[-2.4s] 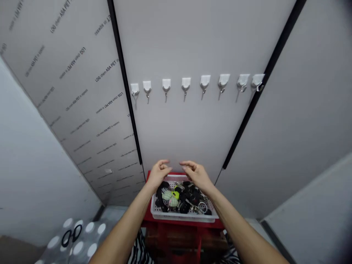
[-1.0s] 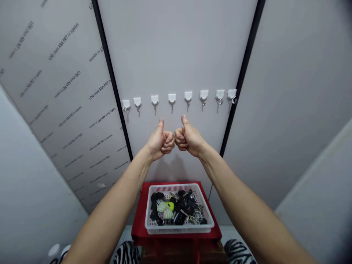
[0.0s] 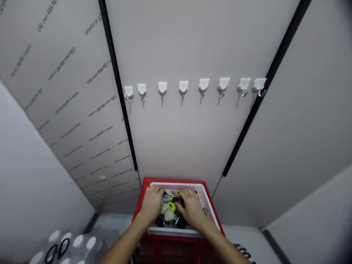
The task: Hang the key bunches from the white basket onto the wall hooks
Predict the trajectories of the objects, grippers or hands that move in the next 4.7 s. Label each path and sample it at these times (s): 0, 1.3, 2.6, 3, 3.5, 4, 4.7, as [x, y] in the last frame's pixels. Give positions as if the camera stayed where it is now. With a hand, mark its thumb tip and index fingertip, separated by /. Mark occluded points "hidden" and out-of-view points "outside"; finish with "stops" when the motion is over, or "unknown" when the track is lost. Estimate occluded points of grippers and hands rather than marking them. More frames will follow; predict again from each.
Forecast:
small bunch of black-headed keys: hidden hidden [174, 192] [175, 193] [177, 186] [173, 187] [125, 110]
left hand: [161, 197]/[165, 193] [161, 189]/[165, 188] [170, 197]/[173, 190] [175, 194]/[174, 194] unknown
right hand: [177, 203]/[177, 200] [181, 201]/[177, 195] [177, 196]/[174, 194] [179, 196]/[177, 187] [191, 190]/[189, 188] [181, 181]/[178, 179] [126, 97]/[123, 97]

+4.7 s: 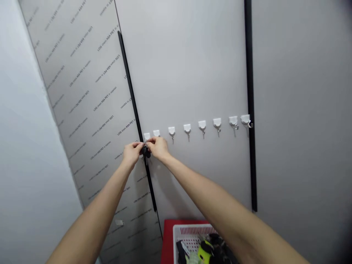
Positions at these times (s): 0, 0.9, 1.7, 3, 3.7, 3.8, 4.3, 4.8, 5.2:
lanyard keychain with green and neon yellow charms: [201, 254] [201, 254] [203, 258] [196, 250] [200, 227] [200, 227] [206, 238] [198, 244] [193, 242]
left hand: [145, 143]/[145, 144] [147, 155]/[147, 150] outside/[204, 248] [196, 236]/[192, 240] [199, 246]/[198, 230] [195, 242]/[195, 233] [190, 224]/[184, 213] [190, 218]/[187, 205] [175, 207]/[174, 202]
right hand: [148, 143]/[146, 143] [160, 159]/[156, 157] [213, 254]/[209, 246] [203, 243]/[196, 233] [201, 209]/[199, 212] [203, 208]/[201, 211] [208, 223]/[204, 221] [190, 224]/[187, 221] [181, 210]/[178, 215]

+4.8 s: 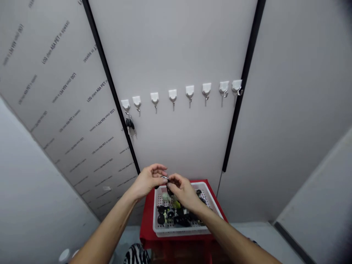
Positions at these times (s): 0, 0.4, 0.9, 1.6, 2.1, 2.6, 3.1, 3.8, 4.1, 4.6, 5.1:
lanyard keychain with green and neon yellow charms: [173, 199] [168, 199] [142, 163] [150, 150] [146, 152] stops
black car key fob with leather strap: [182, 221] [182, 221] [182, 221] [182, 221] [182, 221] [182, 221] [183, 221] [170, 195] [181, 206] [181, 206] [166, 170]
left hand: [167, 181]/[165, 170] [153, 173]/[153, 169] [134, 112]/[134, 110] [133, 105]/[135, 106] [132, 108]/[136, 108] [161, 172]/[164, 167] [179, 217]/[179, 215] [174, 198]/[174, 197] [182, 211]/[183, 204] [173, 177]/[173, 174] [163, 136]/[164, 141]
right hand: [168, 185]/[165, 183] [159, 175]/[157, 179] [136, 124]/[136, 126] [138, 116]/[139, 119] [137, 120]/[138, 124] [169, 167]/[166, 165] [193, 215]/[186, 209] [197, 193]/[194, 194] [185, 190]/[180, 199] [175, 184]/[173, 190] [163, 147]/[159, 147]

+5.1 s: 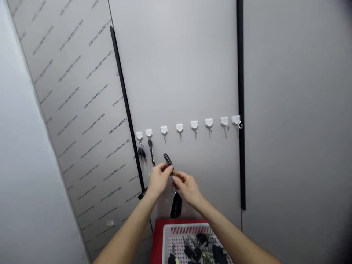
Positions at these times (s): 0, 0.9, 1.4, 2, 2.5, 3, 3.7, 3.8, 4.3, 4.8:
black car key fob with leather strap: [176, 204] [171, 175] stops
key bunch with rounded black fob: hidden hidden hidden hidden hidden [180, 246] [184, 230] [189, 224] [177, 158] [181, 144]
left hand: [172, 167]/[173, 172] [169, 165]/[166, 160] [196, 261]/[194, 246] outside outside [188, 243]/[186, 245] [186, 224]/[184, 222] [182, 217]/[178, 212] [180, 161]/[178, 154] [181, 148]/[182, 142]
right hand: [173, 178]/[168, 177] [178, 170]/[175, 168] [204, 250]/[200, 239] outside/[201, 260] [204, 259]/outside outside/[196, 255] [195, 229]/[194, 235] [195, 217]/[194, 223] [180, 152]/[179, 154] [182, 137]/[181, 138]

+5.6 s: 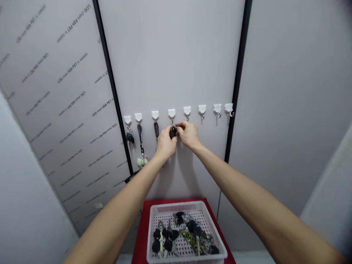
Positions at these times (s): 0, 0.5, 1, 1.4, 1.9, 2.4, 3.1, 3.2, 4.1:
ring of several black-headed keys: hidden hidden [183, 229] [183, 226] [179, 222] [177, 222] [178, 215] [178, 214] [180, 206]
left hand: [174, 138]/[174, 127] [173, 235]/[176, 222] [175, 239]/[175, 230] [175, 237]/[174, 235] [181, 229]/[181, 219] [174, 216]/[172, 213] [182, 222]/[184, 210] [180, 219]/[183, 207] [182, 203]/[178, 196]
right hand: [179, 128]/[175, 126] [185, 229]/[179, 219] [184, 235]/[180, 224] [187, 222]/[183, 220] [181, 216]/[177, 213] [179, 226]/[176, 221] [182, 213]/[188, 224] [182, 213]/[188, 224] [185, 205]/[183, 213]

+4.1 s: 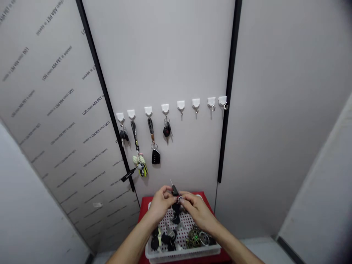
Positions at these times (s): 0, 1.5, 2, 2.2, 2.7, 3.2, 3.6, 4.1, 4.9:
ring of several black-headed keys: [177, 201] [183, 125] stops
large bunch of brass keys: [197, 238] [197, 238] [197, 238] [190, 223] [188, 214] [189, 211] [188, 208] [191, 201] [192, 206]
left hand: [177, 198]/[174, 191] [179, 115]/[182, 113] [181, 213]/[184, 204] [190, 241]/[190, 223] [191, 239]/[189, 225] [174, 219]/[177, 220] [181, 218]/[181, 209] [180, 217]/[182, 206] [186, 186]/[187, 188]
right hand: [181, 200]/[179, 208] [183, 115]/[183, 122] [196, 227]/[191, 219] [196, 235]/[191, 225] [186, 216]/[185, 217] [188, 210]/[187, 208] [182, 205]/[181, 204] [183, 193]/[183, 192] [188, 194]/[182, 195]

